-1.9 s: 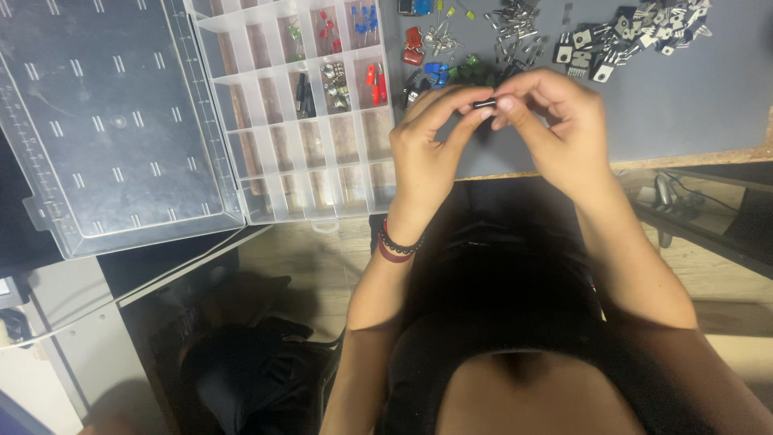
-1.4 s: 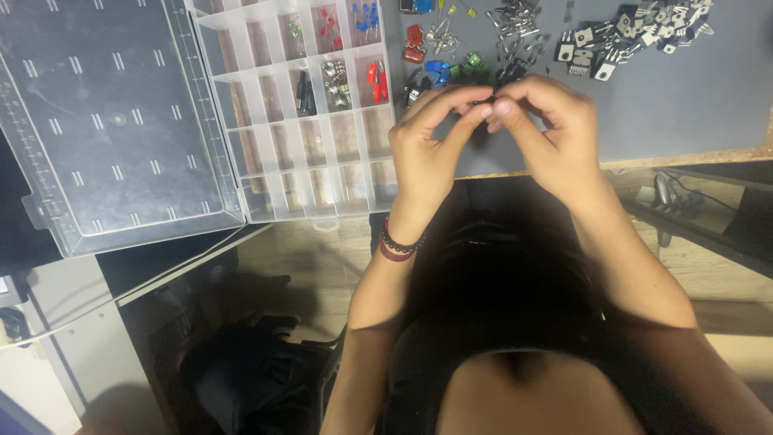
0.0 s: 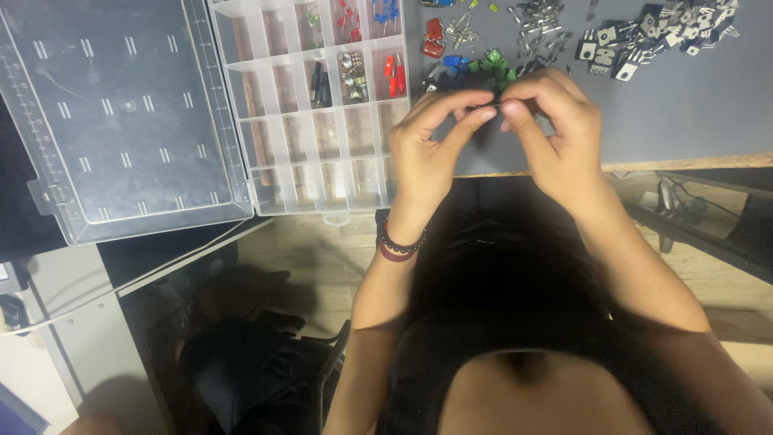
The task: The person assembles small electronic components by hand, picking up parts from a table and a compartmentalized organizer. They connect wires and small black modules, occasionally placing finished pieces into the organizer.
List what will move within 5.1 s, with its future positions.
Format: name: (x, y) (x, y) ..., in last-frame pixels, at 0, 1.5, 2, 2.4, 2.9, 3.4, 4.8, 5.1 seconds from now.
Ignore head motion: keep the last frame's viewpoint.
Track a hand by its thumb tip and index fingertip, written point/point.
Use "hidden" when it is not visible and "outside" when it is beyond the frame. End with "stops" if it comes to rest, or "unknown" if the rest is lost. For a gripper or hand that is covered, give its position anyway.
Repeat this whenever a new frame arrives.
black alligator clip: (496, 104) (514, 87) (516, 72) (510, 68) (503, 76) (518, 58) (509, 67) (506, 79)
left hand: (491, 112)/(487, 93) (517, 98)/(516, 76) (511, 77)/(516, 62) (502, 76)/(507, 62) (497, 85)/(498, 74) (511, 59)/(513, 42) (497, 67)/(498, 61) (489, 71)/(487, 68)
right hand: (511, 97)/(503, 100) (524, 83)/(523, 77) (527, 76)/(528, 61) (520, 78)/(519, 61) (515, 83)/(512, 67) (528, 65)/(527, 50) (514, 61)/(506, 73) (503, 80)/(502, 71)

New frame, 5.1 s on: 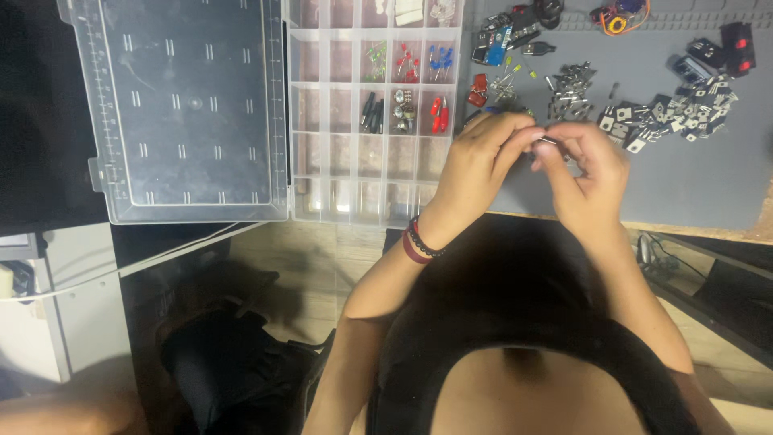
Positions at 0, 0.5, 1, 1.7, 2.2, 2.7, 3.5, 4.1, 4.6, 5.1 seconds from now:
black alligator clip: (545, 139) (525, 152) (362, 110) (371, 99) (370, 109) stops
black alligator clip: (539, 48) (539, 48) (539, 48) (539, 48) (539, 48) (539, 48) (553, 49) (541, 131) (541, 146) (537, 149)
left hand: (537, 133)/(535, 130) (511, 158)/(520, 149) (356, 114)/(352, 115) (377, 106)/(373, 106) (530, 87)/(536, 79) (537, 54)/(564, 32) (545, 57)/(559, 44) (533, 131)/(554, 117) (536, 154)/(540, 130) (529, 153)/(526, 157)
right hand: (544, 140)/(543, 133) (538, 139)/(516, 177) (547, 143)/(540, 170) (593, 148)/(587, 168) (656, 151)/(643, 179) (658, 177)/(649, 204) (655, 178)/(643, 204) (578, 156)/(590, 123) (557, 133)/(552, 132) (544, 145)/(539, 142)

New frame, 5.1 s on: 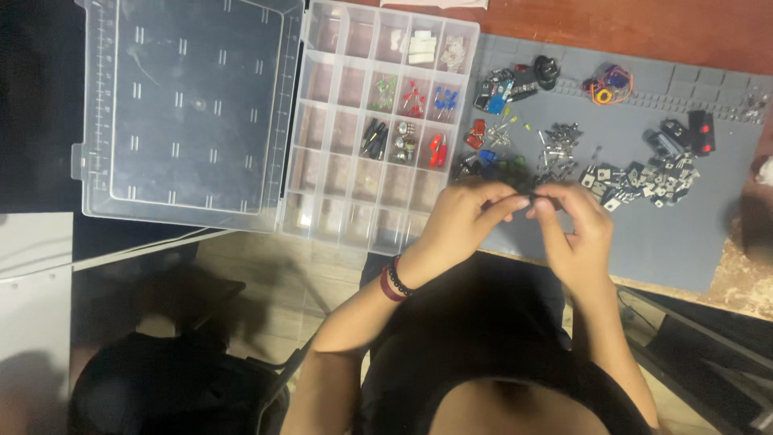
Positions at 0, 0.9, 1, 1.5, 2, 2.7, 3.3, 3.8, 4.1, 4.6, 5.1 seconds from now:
black alligator clip: (529, 198) (553, 200) (553, 199) (536, 202) (556, 209) (551, 203) (548, 197) (545, 198) (544, 200) (539, 200) (546, 199)
left hand: (525, 202)/(520, 205) (556, 197)/(560, 188) (560, 196)/(563, 185) (538, 190)/(530, 195) (537, 194)/(537, 220) (563, 205)/(572, 195) (558, 199)/(562, 189) (554, 195)/(553, 195) (550, 192)/(539, 215) (546, 194)/(542, 197) (553, 208)/(558, 188)
right hand: (538, 196)/(534, 192) (556, 208)/(543, 223) (553, 208)/(545, 214) (555, 207)/(554, 198) (581, 207)/(581, 198) (549, 211)/(550, 198) (556, 206)/(559, 194) (564, 199)/(556, 195) (566, 202)/(568, 195) (555, 205)/(562, 197) (560, 197)/(567, 174)

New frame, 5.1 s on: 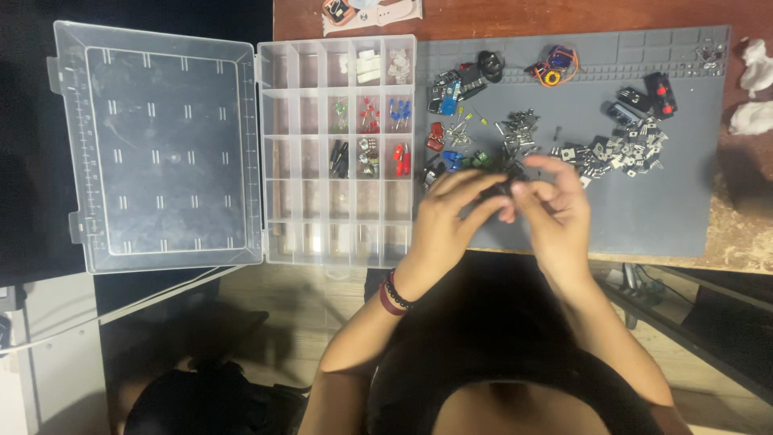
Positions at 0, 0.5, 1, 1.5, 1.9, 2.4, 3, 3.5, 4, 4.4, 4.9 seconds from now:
black alligator clip: (508, 188) (501, 190) (513, 189) (516, 191) (521, 197) (517, 185) (515, 184) (514, 185) (497, 192) (460, 187) (328, 147)
left hand: (503, 199)/(504, 178) (500, 195)/(494, 186) (500, 185)/(503, 195) (507, 188)/(508, 198) (515, 207)/(515, 185) (501, 194)/(509, 195) (509, 198)/(507, 198) (493, 192)/(496, 185) (494, 196)/(494, 187) (453, 182)/(456, 180) (325, 149)/(325, 152)
right hand: (518, 185)/(521, 162) (510, 194)/(498, 193) (515, 193)/(516, 183) (529, 183)/(517, 198) (535, 181)/(523, 209) (515, 187)/(518, 180) (515, 188)/(509, 182) (516, 187)/(509, 184) (495, 198)/(496, 187) (482, 206)/(492, 209) (499, 205)/(502, 221)

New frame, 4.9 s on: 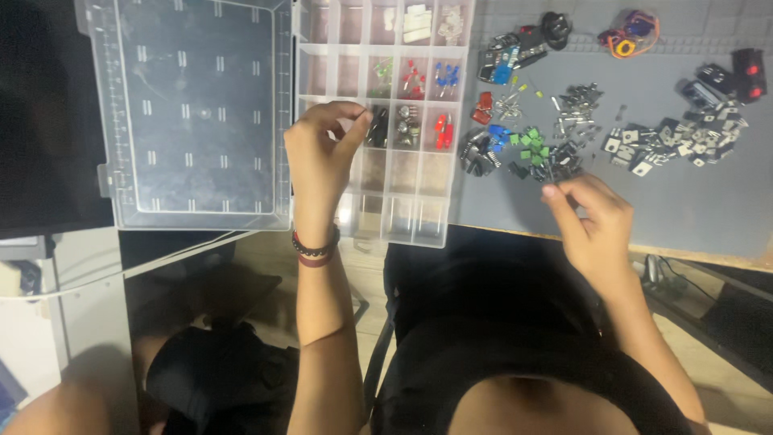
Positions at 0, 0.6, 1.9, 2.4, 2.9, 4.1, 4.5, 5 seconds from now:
black alligator clip: (370, 114) (384, 118) (387, 132) stops
large black capacitor with grey stripe: (703, 94) (703, 94) (708, 99) (703, 97) (615, 140) (577, 165) (567, 169) (562, 165)
left hand: (367, 115)/(366, 118) (379, 123)/(382, 117) (547, 182)/(546, 178) (550, 181)/(548, 175) (560, 172)/(563, 152) (558, 169)/(564, 158) (554, 168)/(551, 160) (541, 160)/(542, 153)
right hand: (550, 189)/(550, 206) (556, 196)/(558, 211) (692, 106)/(718, 88) (695, 107)/(707, 87) (619, 139)/(619, 121) (580, 160)/(584, 165) (578, 157)/(569, 180) (565, 166)/(568, 160)

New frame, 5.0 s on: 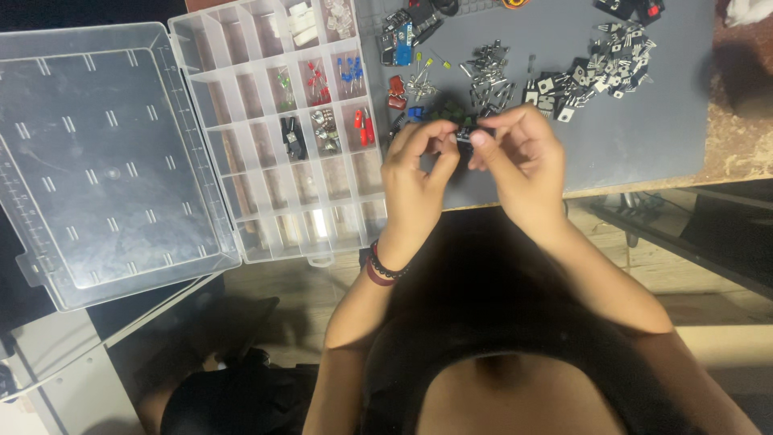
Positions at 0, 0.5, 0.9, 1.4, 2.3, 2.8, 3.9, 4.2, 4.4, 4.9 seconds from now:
large black capacitor with grey stripe: (472, 134) (482, 133) (488, 131) (479, 134) (471, 144) (471, 139) (476, 149) (483, 157) (474, 145) (480, 141)
left hand: (452, 134)/(451, 126) (458, 137)/(458, 127) (469, 148)/(466, 145) (472, 145)/(455, 103) (471, 158)/(467, 126) (467, 155)/(464, 120) (477, 169)/(468, 127) (477, 169)/(480, 138) (466, 162)/(463, 131) (477, 156)/(469, 118)
right hand: (478, 133)/(480, 127) (485, 135)/(489, 121) (480, 135)/(493, 103) (477, 146)/(482, 107) (482, 142)/(481, 124) (483, 146)/(481, 130) (488, 144)/(485, 135) (499, 140)/(487, 160) (488, 148)/(484, 122) (491, 144)/(467, 143)

